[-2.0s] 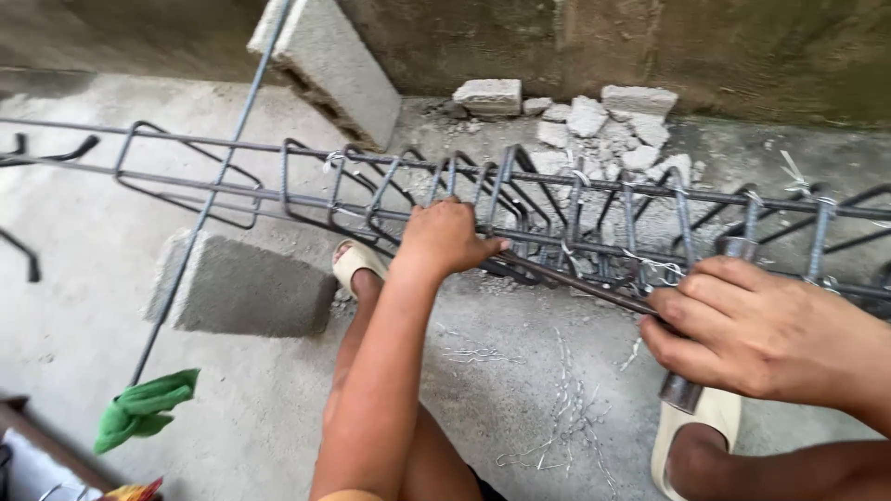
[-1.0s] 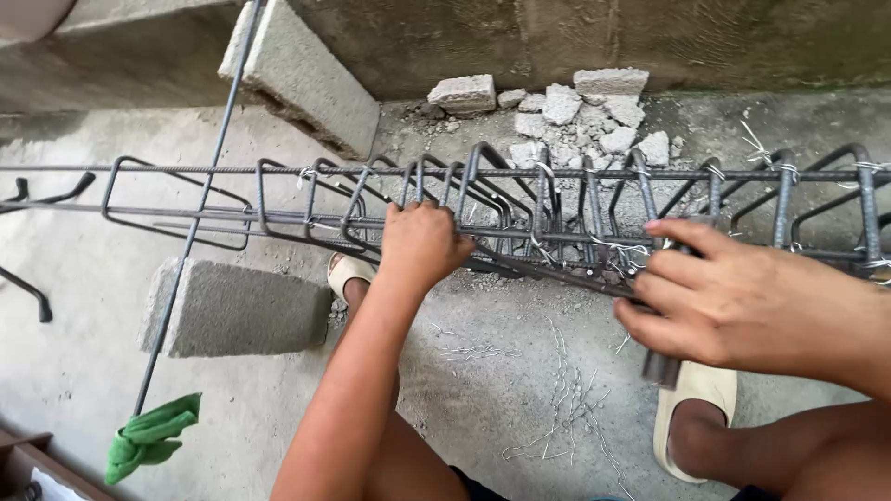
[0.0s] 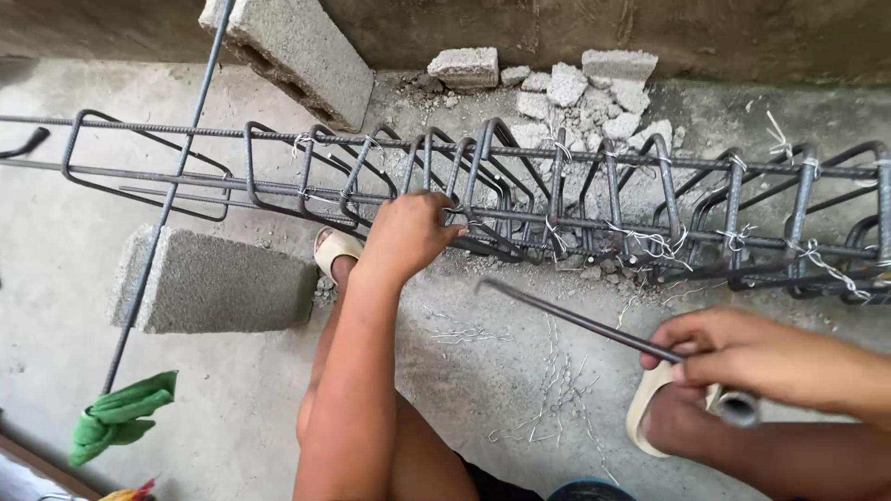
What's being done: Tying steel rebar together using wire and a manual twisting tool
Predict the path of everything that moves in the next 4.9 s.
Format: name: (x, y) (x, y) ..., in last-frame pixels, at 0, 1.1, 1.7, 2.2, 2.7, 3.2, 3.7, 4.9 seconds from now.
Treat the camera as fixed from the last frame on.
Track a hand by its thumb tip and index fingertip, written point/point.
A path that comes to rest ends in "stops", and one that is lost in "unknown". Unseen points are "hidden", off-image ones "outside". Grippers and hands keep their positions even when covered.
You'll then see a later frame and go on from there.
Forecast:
T-handled steel twisting hook: (640, 344) (526, 356) (473, 348) (488, 338) (505, 331) (500, 332) (513, 344) (522, 316)
twisted silver tie wire: (459, 218) (464, 221) (460, 221) (452, 214) (445, 206) (447, 215) (474, 224) (463, 224)
left hand: (459, 233)/(445, 214) (456, 225)/(447, 218) (437, 234)/(444, 219) (440, 236)/(437, 234) (419, 212)/(423, 205) (455, 221)/(467, 228) (479, 218)/(492, 227) (485, 214)/(506, 206)
right hand: (682, 374)/(648, 377) (544, 356)/(533, 373) (465, 347)/(450, 357) (483, 340)/(477, 353) (521, 331)/(523, 362) (522, 336)/(503, 349) (546, 464)/(518, 419) (526, 398)/(539, 323)

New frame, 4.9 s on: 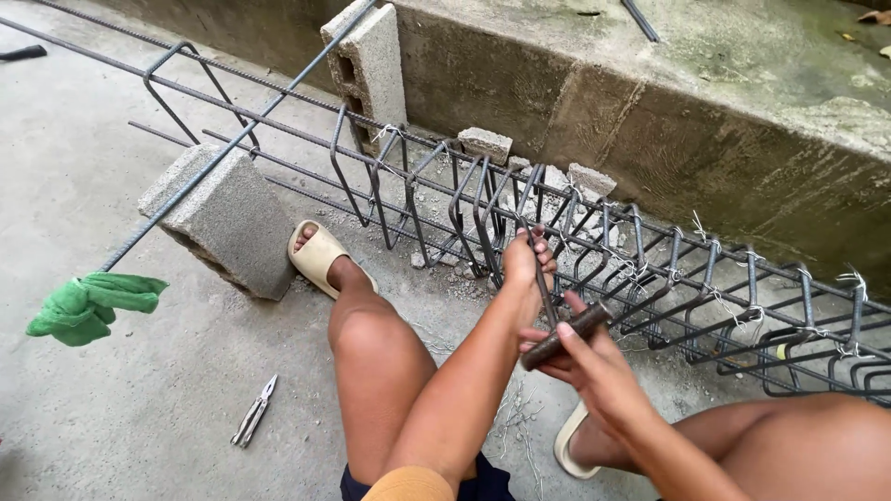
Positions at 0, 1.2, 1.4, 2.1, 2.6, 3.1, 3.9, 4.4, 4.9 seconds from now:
T-handled steel twisting hook: (547, 299) (584, 163) (611, 158) (600, 283) (550, 289) (543, 300) (538, 302) (556, 311) (570, 362)
left hand: (522, 231)/(543, 227) (523, 244)/(535, 247) (522, 246)/(532, 248) (511, 246)/(520, 250) (518, 227)/(522, 244) (530, 235)/(540, 243) (531, 239)/(539, 253) (534, 240)/(525, 250) (530, 238)/(509, 229)
right hand: (568, 330)/(570, 296) (615, 132)/(638, 129) (649, 110)/(673, 126) (666, 308)/(635, 310) (594, 318)/(562, 318) (576, 315)/(547, 317) (570, 321)/(541, 323) (585, 330)/(570, 343) (595, 362)/(585, 370)

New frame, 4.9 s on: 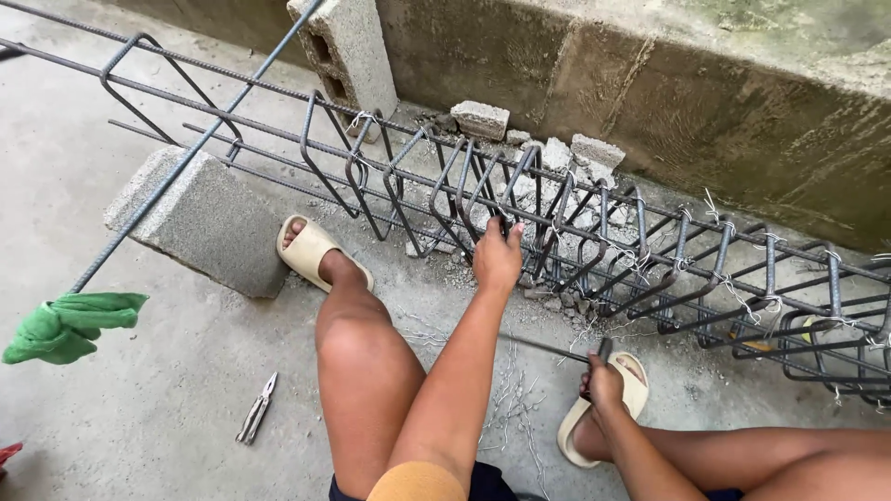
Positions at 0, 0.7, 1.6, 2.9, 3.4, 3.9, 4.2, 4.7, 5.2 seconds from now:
T-handled steel twisting hook: (568, 355) (607, 330) (658, 364) (626, 359) (640, 340) (617, 353) (615, 348) (636, 345) (663, 319)
folded silver tie wire: hidden hidden hidden (493, 363) (573, 303) (574, 291) (574, 272) (612, 304) (642, 292)
left hand: (517, 229)/(496, 219) (488, 255)/(483, 254) (505, 395)/(494, 392) (491, 366)/(482, 366) (556, 288)/(561, 291) (537, 276)/(554, 283) (535, 261)/(553, 262) (587, 255)/(599, 267) (609, 301)/(633, 317)
right hand: (594, 355)/(584, 363) (640, 356)/(659, 336) (684, 384)/(685, 360) (651, 379)/(662, 363) (674, 355)/(669, 341) (657, 376)/(607, 347) (659, 373)/(615, 356) (664, 375)/(642, 345) (678, 313)/(673, 277)

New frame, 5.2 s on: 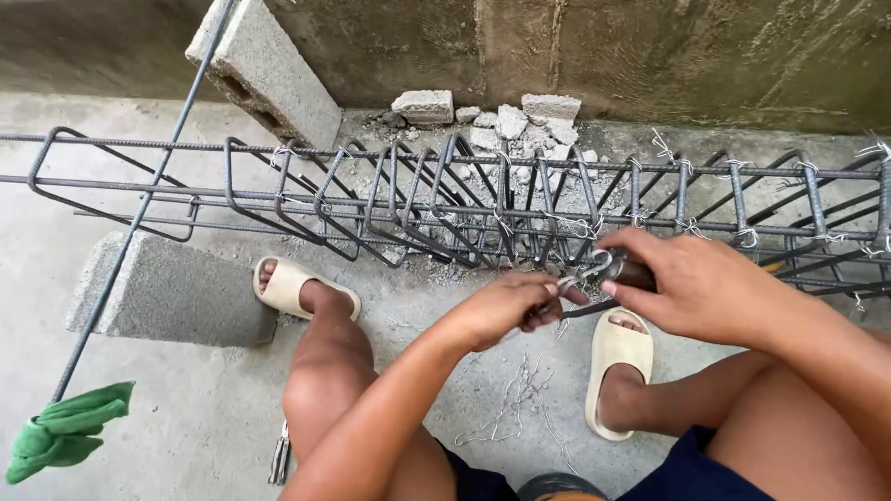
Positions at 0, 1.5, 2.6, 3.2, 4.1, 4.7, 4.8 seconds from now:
T-handled steel twisting hook: (607, 299) (627, 254) (511, 329) (533, 280) (582, 277) (627, 246) (625, 265)
folded silver tie wire: (582, 273) (596, 286) (482, 228) (515, 236) (549, 241) (440, 159) (434, 150)
left hand: (551, 289)/(580, 301) (587, 305)/(603, 311) (468, 211)/(447, 196) (503, 226)/(501, 213) (544, 267)/(554, 255) (433, 169)/(439, 159) (420, 149)/(426, 137)
right hand: (619, 291)/(610, 249) (619, 268)/(648, 248) (527, 337)/(512, 255) (547, 301)/(544, 268) (589, 238)/(611, 231) (610, 258)/(655, 258) (616, 271)/(659, 270)

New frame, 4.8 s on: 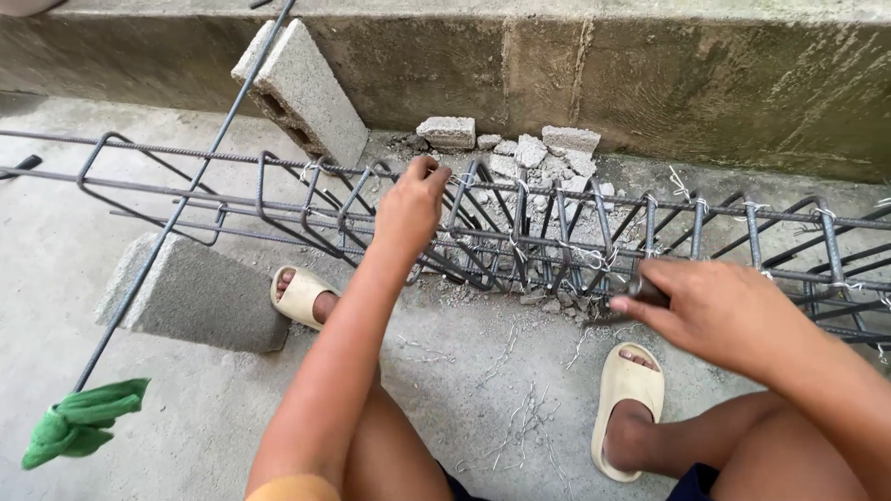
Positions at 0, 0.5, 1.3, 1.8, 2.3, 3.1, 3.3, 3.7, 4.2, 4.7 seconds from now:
T-handled steel twisting hook: (633, 299) (642, 348) (633, 356) (603, 266) (584, 256) (569, 221) (571, 226) (580, 231) (570, 244) (527, 227)
folded silver tie wire: (452, 180) (457, 155) (465, 175) (460, 170) (459, 171) (465, 173) (464, 173) (463, 175) (471, 165) (469, 161)
left hand: (439, 178)/(445, 167) (446, 149)/(450, 149) (460, 163)/(468, 161) (456, 156)/(462, 157) (453, 154)/(463, 156) (476, 196)/(462, 147) (475, 192)/(459, 148) (464, 173)/(457, 164) (470, 161)/(458, 162) (464, 158)/(463, 156)
right hand: (624, 305)/(667, 307) (654, 363)/(679, 351) (662, 363)/(681, 353) (678, 261)/(674, 262) (615, 240)/(628, 253) (598, 211)/(610, 241) (602, 224)/(616, 252) (611, 250)/(622, 267) (591, 280)/(606, 283) (531, 275)/(547, 276)

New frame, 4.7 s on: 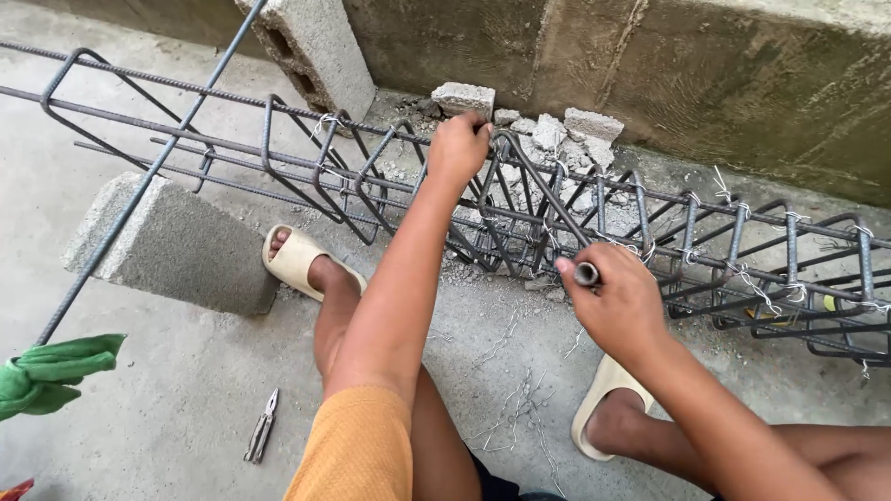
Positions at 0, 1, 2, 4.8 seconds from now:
T-handled steel twisting hook: (562, 213) (504, 242) (593, 205) (404, 192)
folded silver tie wire: (493, 135) (502, 134) (506, 136) (442, 124)
left hand: (489, 130)/(486, 128) (491, 131)/(491, 131) (499, 137)/(492, 136) (427, 121)/(431, 103)
right hand: (560, 265)/(577, 268) (488, 285)/(486, 305) (629, 202)/(631, 229) (452, 205)/(448, 216)

